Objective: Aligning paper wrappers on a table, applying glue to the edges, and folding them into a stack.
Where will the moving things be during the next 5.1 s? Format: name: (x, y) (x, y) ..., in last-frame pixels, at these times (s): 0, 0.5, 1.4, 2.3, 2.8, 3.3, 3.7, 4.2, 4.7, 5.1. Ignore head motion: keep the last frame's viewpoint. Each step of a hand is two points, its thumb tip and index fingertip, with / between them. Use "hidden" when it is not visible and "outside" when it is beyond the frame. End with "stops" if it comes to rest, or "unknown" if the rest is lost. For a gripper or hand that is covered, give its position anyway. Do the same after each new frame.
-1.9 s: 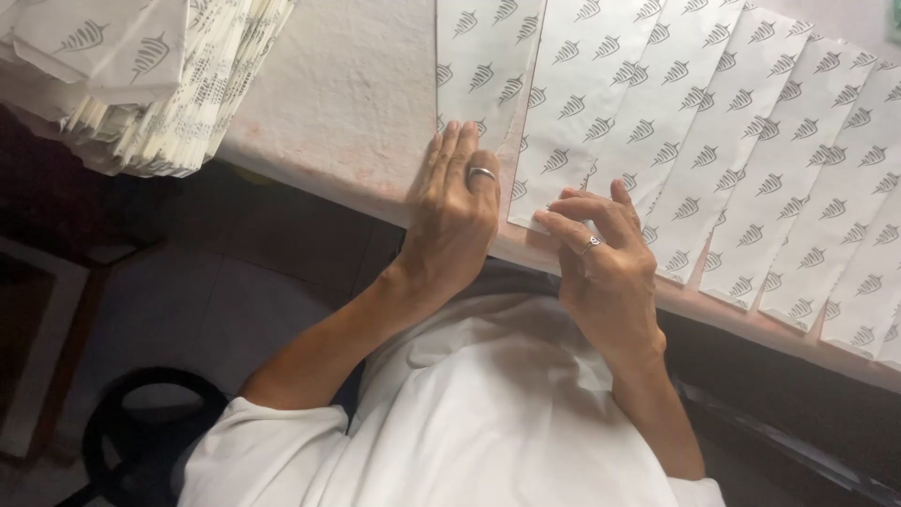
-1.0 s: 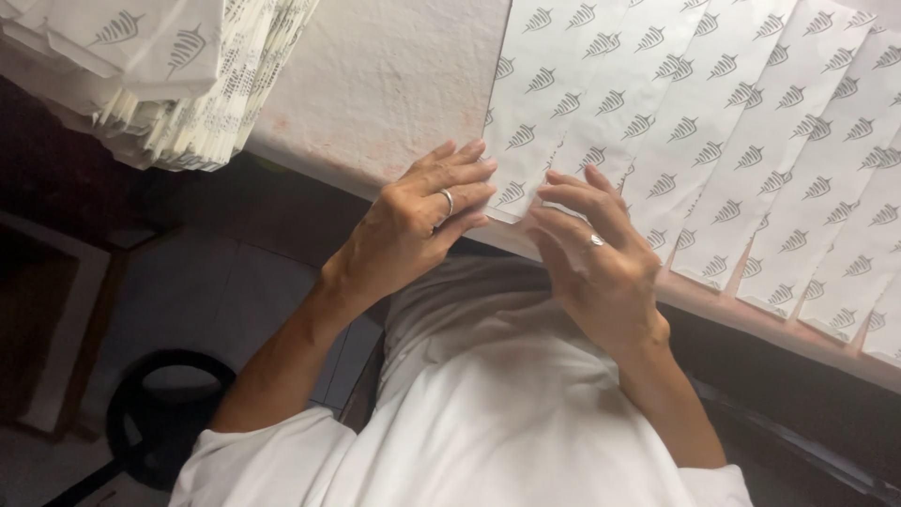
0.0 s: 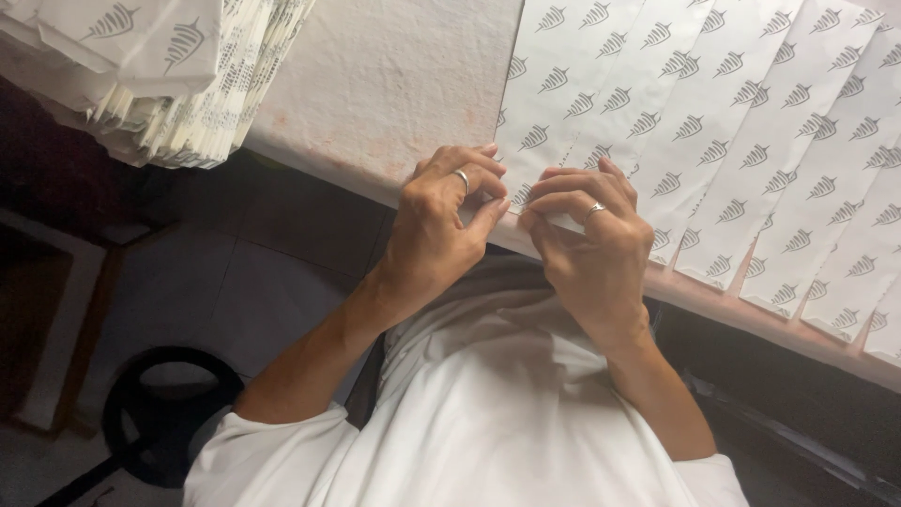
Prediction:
leaf-printed white paper wrapper: (549, 93) (553, 89) (555, 66) stops
leaf-printed white paper wrapper: hidden hidden hidden hidden (470, 12) (474, 52) (476, 55) (476, 55) (476, 53) (479, 42)
left hand: (504, 198)/(499, 202) (521, 204)/(513, 182) (524, 201)/(518, 169) unknown
right hand: (528, 204)/(533, 219) (537, 220)/(540, 208) (573, 241)/(577, 216) (536, 243)/(533, 217) (537, 243)/(535, 213) (521, 236)/(529, 209) (437, 198)/(434, 184) (435, 188)/(438, 186) (451, 180)/(446, 181) (455, 179)/(452, 196)

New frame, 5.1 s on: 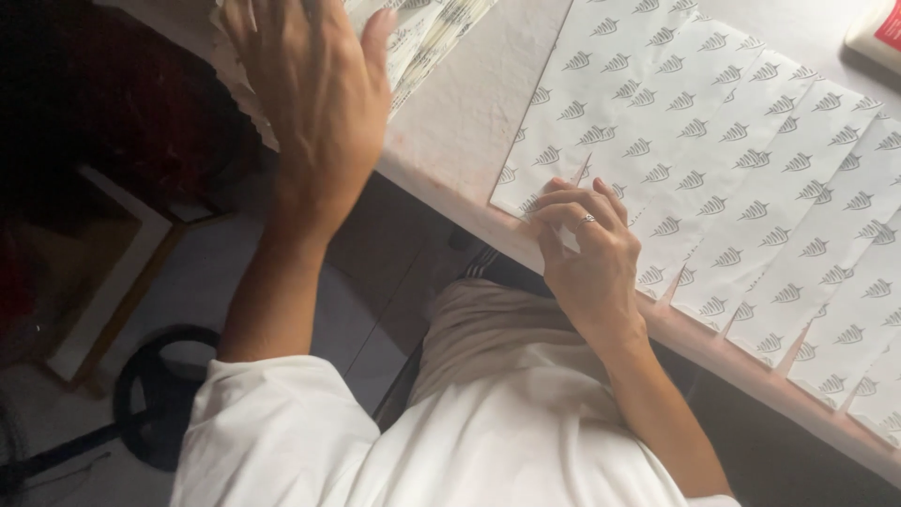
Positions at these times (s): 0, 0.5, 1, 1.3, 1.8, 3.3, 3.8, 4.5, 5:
leaf-printed white paper wrapper: hidden (443, 21) (516, 72) (515, 85) (514, 89) (492, 96) stops
white glue bottle with red label: (881, 34) (881, 34) (881, 34) (881, 34) hidden hidden hidden outside outside
left hand: (389, 13)/outside (427, 46)/(429, 32) (514, 144)/(506, 134) (501, 186)/(488, 146) (451, 186)/(457, 172) (450, 152)/(461, 151) (529, 185)/(544, 195) outside outside
right hand: (538, 214)/(536, 228) (541, 216)/(538, 226) (542, 223)/(533, 220) (541, 222)/(530, 217) (460, 196)/(458, 183) (621, 147)/(627, 147) unknown

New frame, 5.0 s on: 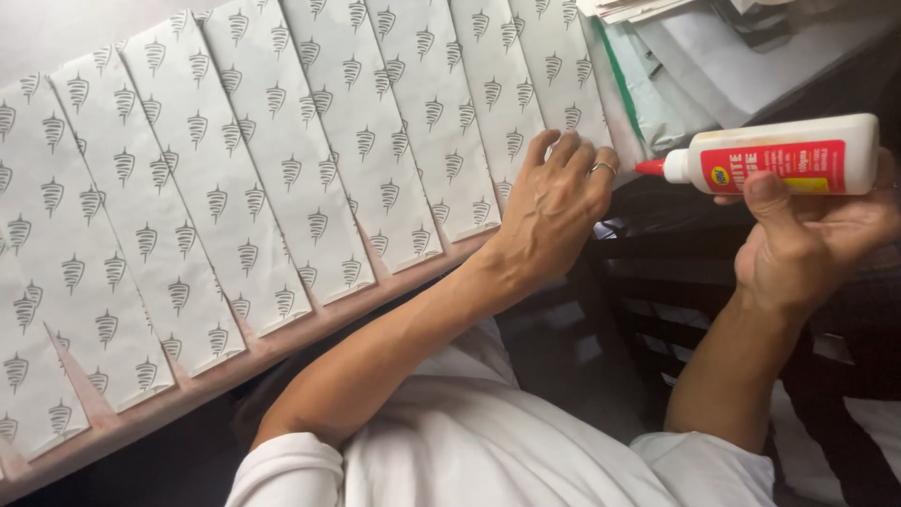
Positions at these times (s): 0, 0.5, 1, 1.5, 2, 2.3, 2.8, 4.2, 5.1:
white glue bottle with red label: (771, 159) (778, 159) (737, 148) (722, 150) (729, 148) (717, 153) (697, 161) (681, 179) (677, 186)
left hand: (560, 188)/(601, 157) (564, 182)/(601, 154) (583, 183)/(595, 148) (557, 182)/(597, 154) (555, 182)/(595, 157) (594, 194)/(595, 151) (558, 171)/(590, 144) (532, 212)/(535, 180) (525, 205)/(527, 184)
right hand: (756, 168)/(822, 148) (763, 165)/(806, 149) (721, 156)/(763, 144) (707, 156)/(754, 139) (710, 155)/(762, 142) (704, 158)/(752, 152) (687, 166)/(722, 155) (670, 187)/(702, 182) (667, 198)/(727, 179)

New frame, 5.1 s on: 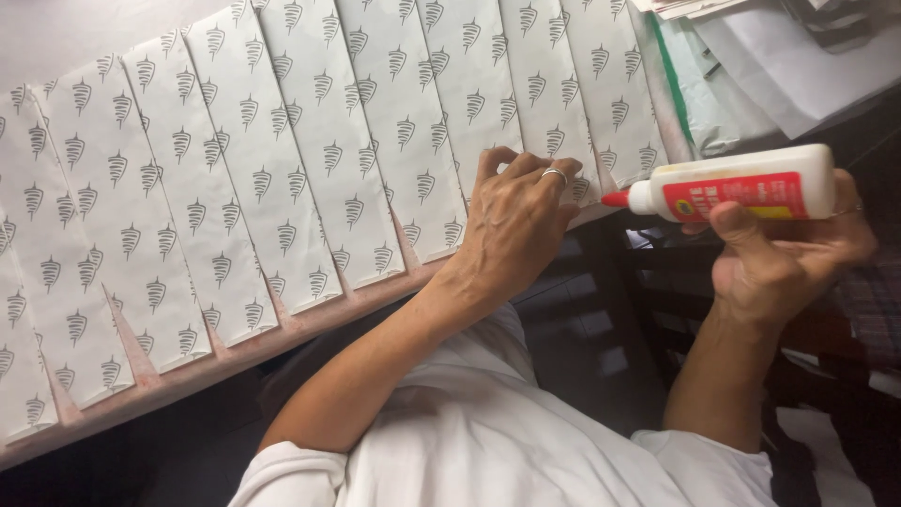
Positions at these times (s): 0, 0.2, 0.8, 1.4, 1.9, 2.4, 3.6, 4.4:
white glue bottle with red label: (729, 189) (676, 192) (753, 179) (650, 188) (623, 197) (623, 197) (563, 206) (563, 212)
left hand: (563, 201)/(568, 178) (541, 187)/(559, 188) (499, 190)/(532, 159) (483, 197)/(500, 181) (510, 250)/(503, 182) (514, 225)/(500, 180) (425, 241)/(433, 203) (419, 231)/(424, 202)
right hand: (717, 201)/(786, 184) (664, 207)/(727, 207) (741, 192)/(797, 169) (643, 204)/(696, 201) (606, 216)/(653, 202) (606, 217)/(655, 202) (557, 227)/(594, 217) (552, 236)/(592, 214)

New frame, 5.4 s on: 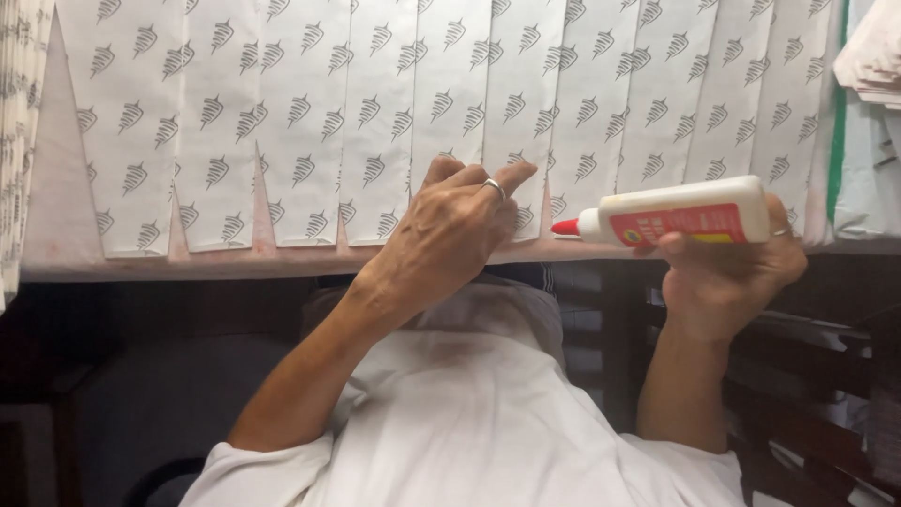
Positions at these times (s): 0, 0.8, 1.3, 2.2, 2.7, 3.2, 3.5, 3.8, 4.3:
white glue bottle with red label: (673, 215) (663, 222) (612, 219) (501, 200) (557, 205) (580, 209) (530, 207) (469, 212) (470, 209)
left hand: (495, 202)/(528, 172) (497, 209)/(516, 174) (477, 212)/(519, 173) (449, 247)/(434, 173) (434, 211)/(432, 166) (413, 205)/(421, 165) (353, 208)/(356, 166) (363, 242)/(352, 175) (367, 237)/(344, 176)
right hand: (668, 236)/(715, 228) (648, 240)/(696, 228) (602, 238)/(659, 213) (491, 225)/(535, 200) (545, 224)/(598, 196) (575, 225)/(623, 195) (521, 222)/(570, 194) (461, 234)/(502, 208) (461, 227)/(505, 197)

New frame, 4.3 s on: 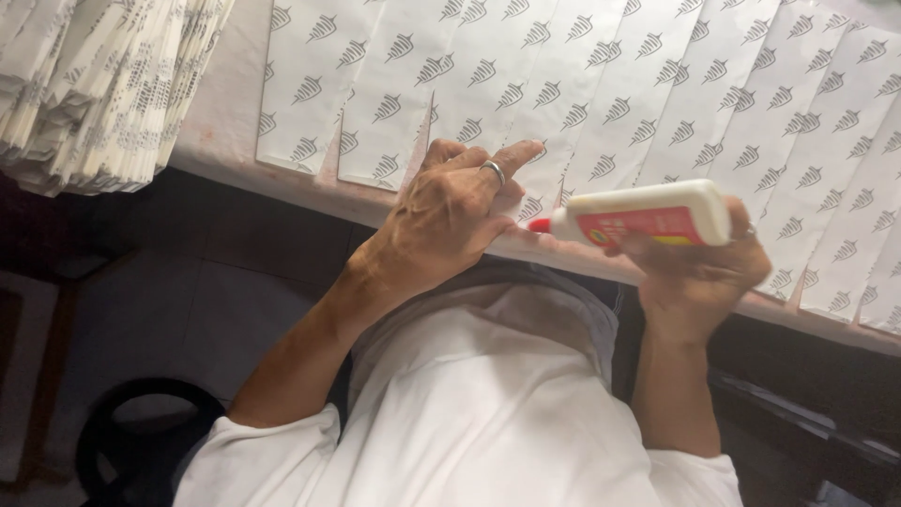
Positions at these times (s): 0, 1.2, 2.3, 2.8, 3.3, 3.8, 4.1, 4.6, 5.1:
white glue bottle with red label: (639, 218) (605, 200) (528, 182) (610, 192) (455, 151) (471, 150) (449, 150) (482, 152) (364, 121)
left hand: (514, 216)/(534, 151) (453, 197)/(467, 133) (422, 185)/(448, 119) (399, 157)/(401, 94) (351, 194)/(344, 90) (360, 187)/(334, 83) (369, 176)/(338, 77) (333, 153)/(342, 107) (275, 165)/(230, 78)
right hand: (620, 233)/(685, 217) (588, 213)/(655, 186) (513, 199)/(562, 182) (586, 202)/(642, 192) (443, 172)/(492, 150) (455, 169)/(497, 140) (435, 172)/(480, 139) (467, 173)/(511, 149) (352, 147)/(400, 124)

